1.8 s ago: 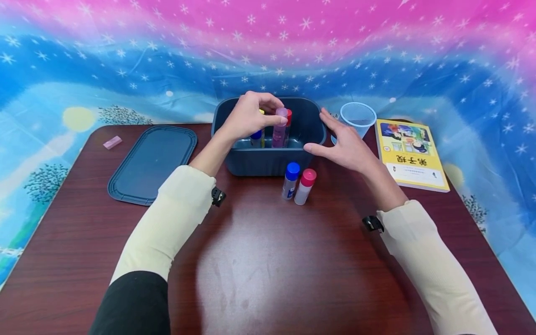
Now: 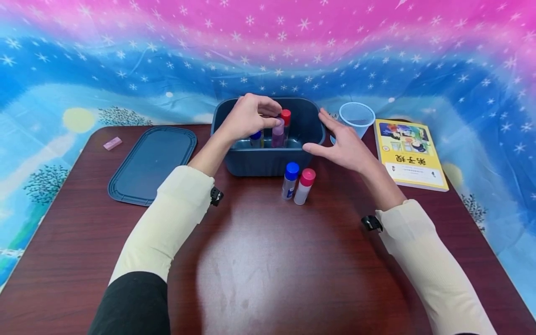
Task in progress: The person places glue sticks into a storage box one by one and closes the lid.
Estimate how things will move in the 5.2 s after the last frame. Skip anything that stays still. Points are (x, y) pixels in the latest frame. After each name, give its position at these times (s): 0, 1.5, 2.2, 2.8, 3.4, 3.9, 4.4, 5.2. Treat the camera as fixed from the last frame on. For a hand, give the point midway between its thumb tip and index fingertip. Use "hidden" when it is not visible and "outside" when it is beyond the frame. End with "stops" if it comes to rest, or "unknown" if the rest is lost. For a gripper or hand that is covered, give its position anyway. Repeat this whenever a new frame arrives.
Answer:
blue-capped glue stick: (290, 181) (290, 181) (291, 182) (283, 182) (274, 166) (269, 146) (261, 127) (249, 134)
left hand: (284, 116) (300, 159) (305, 173) (296, 173) (276, 148) (259, 122) (247, 107) (257, 123)

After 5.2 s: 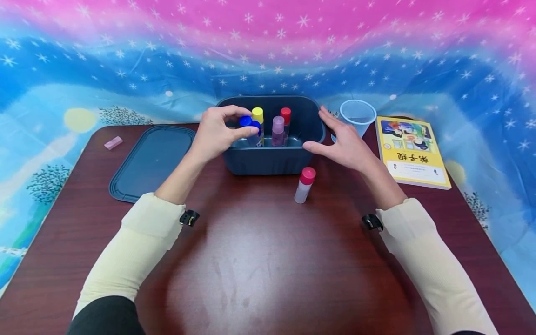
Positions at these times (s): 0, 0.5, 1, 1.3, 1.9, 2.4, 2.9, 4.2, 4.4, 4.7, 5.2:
white glue stick with pinkish-red cap: (304, 185) (304, 185) (304, 185) (304, 185) (304, 185) (304, 185) (304, 185) (304, 185) (303, 186) (302, 185) (291, 170)
left hand: (256, 121) (259, 127) (257, 136) (258, 139) (255, 136) (255, 130) (278, 144) (317, 176) (315, 176) (312, 175) (296, 154)

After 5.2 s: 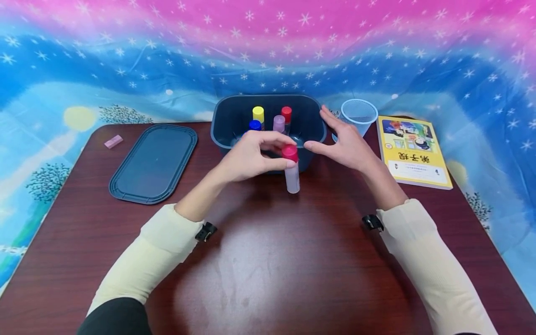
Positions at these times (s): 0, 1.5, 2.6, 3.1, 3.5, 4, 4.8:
white glue stick with pinkish-red cap: (291, 169) (277, 119) (292, 133) (293, 139) stops
left hand: (297, 154) (267, 103) (301, 130) (300, 137) (300, 140) (299, 140) (292, 126)

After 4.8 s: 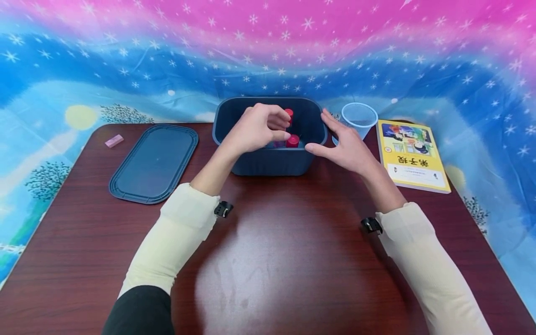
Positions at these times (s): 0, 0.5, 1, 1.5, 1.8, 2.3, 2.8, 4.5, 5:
dark blue storage box lid: (154, 163) (154, 163) (154, 163) (154, 163) (154, 163) (154, 163) (154, 163) (169, 153) (164, 143)
left hand: (294, 128) (262, 110) (217, 108) (178, 115) (163, 117) (144, 125) (136, 137) (134, 142) (126, 135)

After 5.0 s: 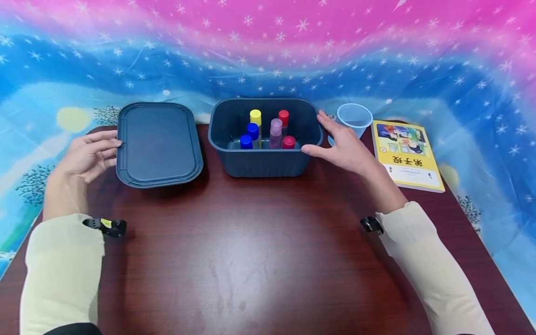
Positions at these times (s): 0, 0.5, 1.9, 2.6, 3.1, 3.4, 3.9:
dark blue storage box lid: (158, 144) (162, 112) (230, 72) (228, 62) (225, 54) (231, 50) (249, 60)
left hand: (119, 137) (123, 112) (190, 89) (164, 38) (163, 34) (165, 29) (174, 40)
right hand: (314, 128) (308, 116) (286, 96) (294, 87) (298, 87) (303, 80) (324, 82)

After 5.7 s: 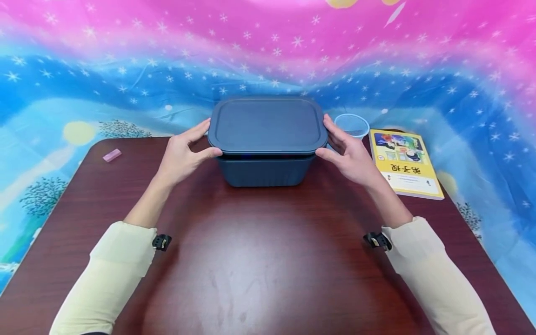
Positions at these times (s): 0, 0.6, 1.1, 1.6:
left hand: (220, 134) (220, 140) (219, 143) (219, 146)
right hand: (323, 133) (318, 140) stops

